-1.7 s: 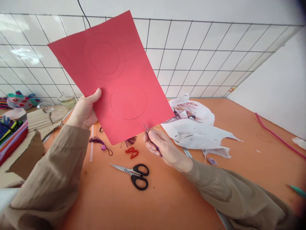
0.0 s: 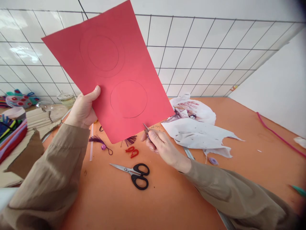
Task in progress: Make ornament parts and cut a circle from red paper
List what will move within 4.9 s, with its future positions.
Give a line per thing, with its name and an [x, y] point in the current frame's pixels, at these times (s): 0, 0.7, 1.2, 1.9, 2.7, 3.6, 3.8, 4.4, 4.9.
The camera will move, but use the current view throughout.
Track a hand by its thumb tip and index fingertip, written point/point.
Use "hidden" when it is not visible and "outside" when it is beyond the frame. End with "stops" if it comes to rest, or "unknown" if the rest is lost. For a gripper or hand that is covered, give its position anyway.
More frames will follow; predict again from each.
red paper with drawn circles: [114, 76] [115, 77] [114, 76] [115, 76] [115, 76] [117, 75] [118, 78] [129, 107] [128, 129]
purple thread snips: [151, 137] [151, 137] [152, 136] [152, 136] [152, 135] [152, 137] [151, 138] [154, 153] [157, 161]
left hand: [101, 85]/[102, 77] [102, 85]/[101, 76] [101, 86]/[102, 78] [102, 86]/[102, 79] [101, 86]/[103, 79] [115, 99]/[109, 87] [116, 101]/[110, 88] [124, 117]/[122, 110] [125, 135]/[124, 131]
right hand: [147, 129]/[143, 142] [147, 130]/[146, 142] [148, 129]/[147, 142] [147, 129]/[147, 142] [147, 130]/[148, 142] [146, 129]/[147, 142] [145, 131]/[146, 142] [147, 139]/[149, 152] [147, 145]/[150, 160]

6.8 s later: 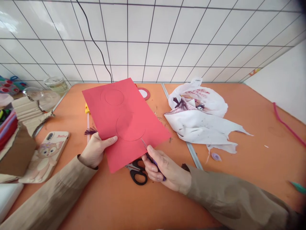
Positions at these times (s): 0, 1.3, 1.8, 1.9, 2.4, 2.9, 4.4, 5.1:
purple thread snips: [153, 160] [153, 160] [153, 159] [152, 158] [155, 159] [158, 164] [153, 163] [152, 162]
right hand: [148, 145]/[144, 161] [150, 146]/[145, 161] [149, 145]/[144, 161] [149, 145]/[144, 161] [151, 144]/[157, 168] [153, 149]/[146, 165] [150, 151]/[155, 171] [150, 152]/[155, 171]

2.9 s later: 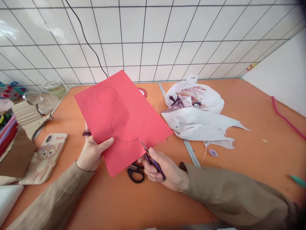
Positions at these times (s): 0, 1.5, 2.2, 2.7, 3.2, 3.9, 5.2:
red paper with drawn circles: [120, 115] [116, 114] [116, 113] stops
right hand: [148, 146]/[141, 163] [144, 149]/[150, 169] [144, 149]/[150, 169] [144, 149]/[149, 168] [144, 149]/[148, 167] [145, 149]/[148, 166] [144, 151]/[152, 171]

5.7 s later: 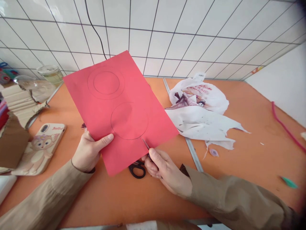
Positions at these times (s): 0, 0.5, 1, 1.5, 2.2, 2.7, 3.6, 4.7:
right hand: [150, 147]/[147, 163] [149, 147]/[147, 162] [149, 147]/[145, 162] [148, 147]/[147, 162] [149, 147]/[147, 163] [148, 147]/[146, 162] [148, 147]/[154, 167] [148, 149]/[155, 170]

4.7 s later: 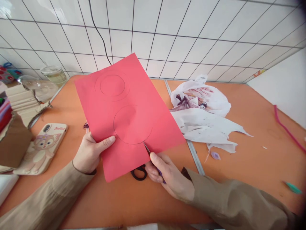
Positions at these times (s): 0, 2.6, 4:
red paper with drawn circles: [124, 108] [111, 108] [105, 105]
purple thread snips: [154, 162] [184, 158] [184, 158]
black-handled scissors: [138, 171] [138, 171] [169, 168]
left hand: [116, 136]/[114, 129] [112, 130]/[106, 122] [112, 131]/[106, 122]

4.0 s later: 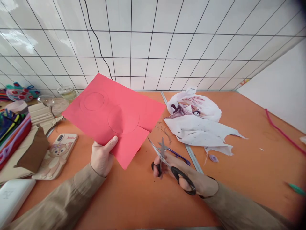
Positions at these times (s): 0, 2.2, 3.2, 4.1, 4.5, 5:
red paper with drawn circles: [112, 115] [123, 124] [126, 129] [119, 128] stops
black-handled scissors: [165, 163] hidden [165, 151] [165, 149] [165, 147] [161, 131]
left hand: [118, 135]/[113, 129] [119, 139]/[117, 135] [123, 143]/[119, 132] [123, 145]/[119, 133] stops

